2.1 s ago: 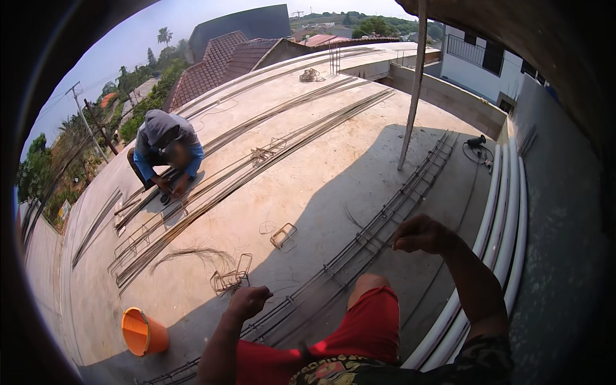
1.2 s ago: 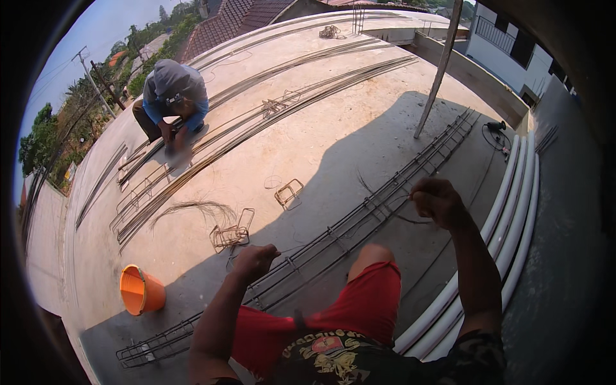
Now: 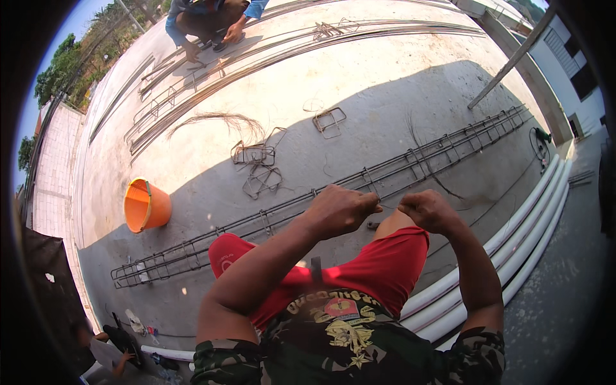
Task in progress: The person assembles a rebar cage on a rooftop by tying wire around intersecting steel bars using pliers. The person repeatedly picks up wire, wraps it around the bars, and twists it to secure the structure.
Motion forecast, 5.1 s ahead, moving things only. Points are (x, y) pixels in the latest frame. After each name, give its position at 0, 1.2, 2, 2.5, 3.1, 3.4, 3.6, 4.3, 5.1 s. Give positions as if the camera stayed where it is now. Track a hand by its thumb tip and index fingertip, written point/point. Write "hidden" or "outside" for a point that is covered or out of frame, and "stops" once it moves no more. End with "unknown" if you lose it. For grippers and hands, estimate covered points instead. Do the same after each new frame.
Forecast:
single strand of thin tie wire: (388, 206) (314, 169) (274, 211) (279, 233) (268, 232) stops
left hand: (375, 212)/(363, 207) (306, 151)/(298, 159) (267, 208)/(263, 213) (269, 227)/(274, 228) (261, 226)/(259, 229) (260, 227)/(260, 231) (260, 230)/(260, 233) (261, 237)/(258, 231) (264, 232)/(267, 225)
right hand: (406, 208)/(408, 207) (329, 198)/(331, 200) (282, 220)/(285, 222) (283, 240)/(285, 239) (272, 237)/(272, 237) (271, 237)/(270, 236) (271, 237)/(270, 237) (267, 234)/(272, 237) (265, 234)/(270, 236)

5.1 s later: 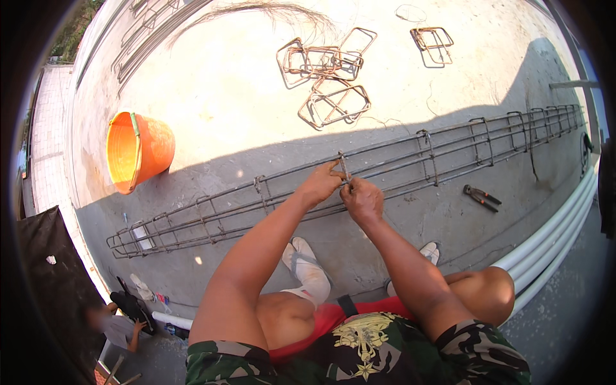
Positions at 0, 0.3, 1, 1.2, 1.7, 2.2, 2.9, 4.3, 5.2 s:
pliers with black and orange handles: (481, 197) (481, 197) (481, 197) (481, 197) hidden hidden (476, 201) (395, 165) (397, 170)
single strand of thin tie wire: (346, 182) (347, 179) (390, 143) (442, 121) (388, 124) (403, 126) (393, 117) (381, 57) (462, 97)
left hand: (342, 181)/(342, 168) (343, 176)/(342, 174) (341, 187)/(347, 177) (338, 188)/(349, 183) (339, 183)/(343, 166) (347, 180)/(346, 168) (346, 163)/(337, 167) (358, 149)/(356, 148) (394, 188)/(398, 163)
right hand: (346, 185)/(352, 189) (347, 186)/(353, 190) (374, 174)/(374, 175) (357, 186)/(359, 185) (365, 164)/(364, 163) (343, 182)/(344, 170) (482, 212)/(484, 202) (389, 180)/(392, 154) (394, 175)/(381, 152)

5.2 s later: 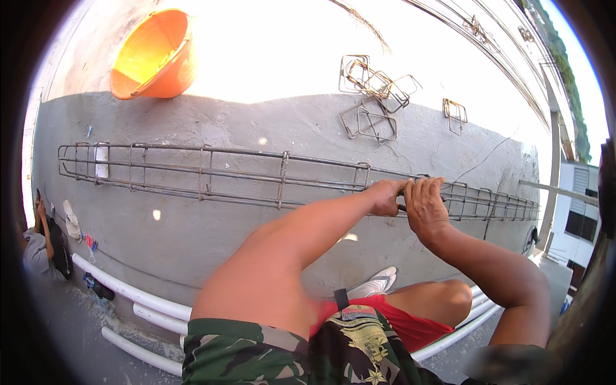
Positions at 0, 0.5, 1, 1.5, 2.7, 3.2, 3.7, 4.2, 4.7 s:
pliers with black and orange handles: (402, 197) (393, 209) (403, 205) (408, 202) (411, 218) (409, 235) (420, 241) (422, 318) (492, 344)
single strand of thin tie wire: (476, 166) (468, 193) (458, 221) (445, 250) (422, 258) (443, 276) (429, 256) (446, 336) hidden
left hand: (397, 210)/(405, 192) (393, 221)/(398, 206) (408, 216)/(411, 197) (412, 215)/(416, 193) (401, 224)/(412, 212) (396, 241)/(406, 228) (412, 253)/(408, 243) (426, 335)/(411, 319) (496, 354)/(488, 347)
right hand: (413, 198)/(412, 178) (408, 228)/(412, 218) (413, 230)/(419, 206) (424, 218)/(429, 219) (424, 231)/(423, 237) (425, 253)/(424, 236) (430, 256)/(426, 260) (452, 337)/(439, 333) (480, 367)/(467, 365)

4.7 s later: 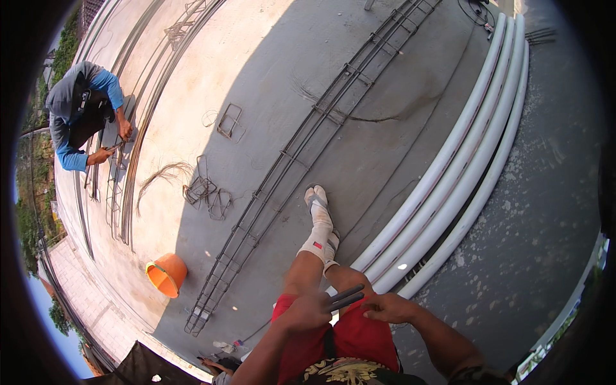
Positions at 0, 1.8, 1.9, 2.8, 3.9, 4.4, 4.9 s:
pliers with black and orange handles: (334, 302) (457, 72) (456, 72) (418, 82) stops
single strand of thin tie wire: hidden (520, 123) (521, 122) (403, 58) (376, 58) (425, 68) (431, 65)
left hand: (330, 316)/(327, 307) (465, 84)/(452, 79) (464, 82)/(450, 78) (425, 87)/(415, 87) (375, 44)/(371, 44) (380, 43)/(377, 46) (386, 56)/(385, 54)
right hand: (366, 315)/(365, 309) (533, 109)/(528, 111) (534, 109)/(528, 109) (415, 50)/(412, 51) (387, 55)/(383, 55) (384, 55)/(380, 57) (382, 51)/(387, 56)

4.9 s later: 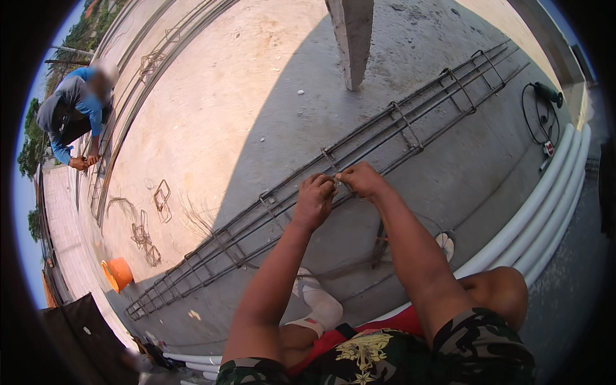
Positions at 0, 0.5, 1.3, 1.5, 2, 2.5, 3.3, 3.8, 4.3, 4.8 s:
pliers with black and orange handles: (381, 241) (381, 241) (381, 241) (381, 241) (381, 241) (381, 241) (381, 241) (384, 236) (389, 248) (346, 194)
single strand of thin tie wire: (419, 214) (419, 202) (416, 200) (415, 200) (418, 197) (431, 160) (344, 168) (382, 158) (382, 158) hidden
bundle of thin tie wires: (254, 267) (254, 267) (254, 267) (254, 267) (254, 267) (254, 267) (254, 267) (276, 279) (274, 309) (268, 311)
left hand: (334, 193)/(334, 188) (334, 183)/(328, 176) (331, 171)/(329, 167) (328, 171)/(328, 167) (335, 177)/(335, 172) (339, 175)/(334, 161) (339, 170)/(331, 163) (295, 276)/(297, 261) (293, 308)/(289, 302) (282, 308)/(275, 309)
right hand: (337, 176)/(344, 186) (336, 176)/(341, 180) (337, 177)/(342, 179) (337, 177)/(341, 180) (342, 177)/(346, 179) (352, 171)/(354, 172) (341, 168)/(346, 164) (389, 233)/(381, 229) (400, 252)/(400, 245) (369, 202)/(367, 196)

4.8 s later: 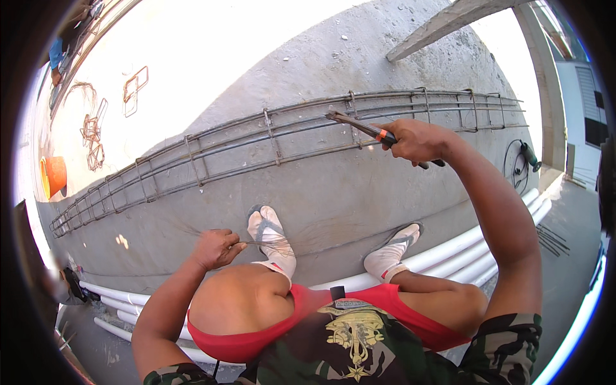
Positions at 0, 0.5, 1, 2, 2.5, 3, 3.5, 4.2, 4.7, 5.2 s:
pliers with black and orange handles: (383, 136) (405, 99) (376, 81) (393, 111) (400, 141) (404, 114) (408, 120) (407, 114) (417, 124) (416, 123)
single strand of thin tie wire: hidden hidden hidden hidden (396, 182) (451, 202) (510, 227) hidden hidden hidden
bundle of thin tie wires: (241, 244) (146, 275) (191, 304) (205, 286) hidden hidden hidden hidden hidden hidden
left hand: (241, 247)/(231, 246) (146, 280)/(153, 288) (193, 307)/(196, 313) (272, 165)/(273, 144) (393, 143)/(391, 116) (398, 124)/(396, 112) (408, 128)/(410, 113) (414, 123)/(411, 106) (420, 131)/(417, 114) (417, 133)/(418, 111)
right hand: (400, 152)/(392, 149) (425, 122)/(411, 114) (402, 91)/(375, 67) (407, 116)/(405, 118) (396, 155)/(405, 154) (414, 115)/(420, 107) (425, 122)/(424, 113) (424, 115)/(426, 107) (429, 133)/(438, 134) (431, 136)/(443, 132)

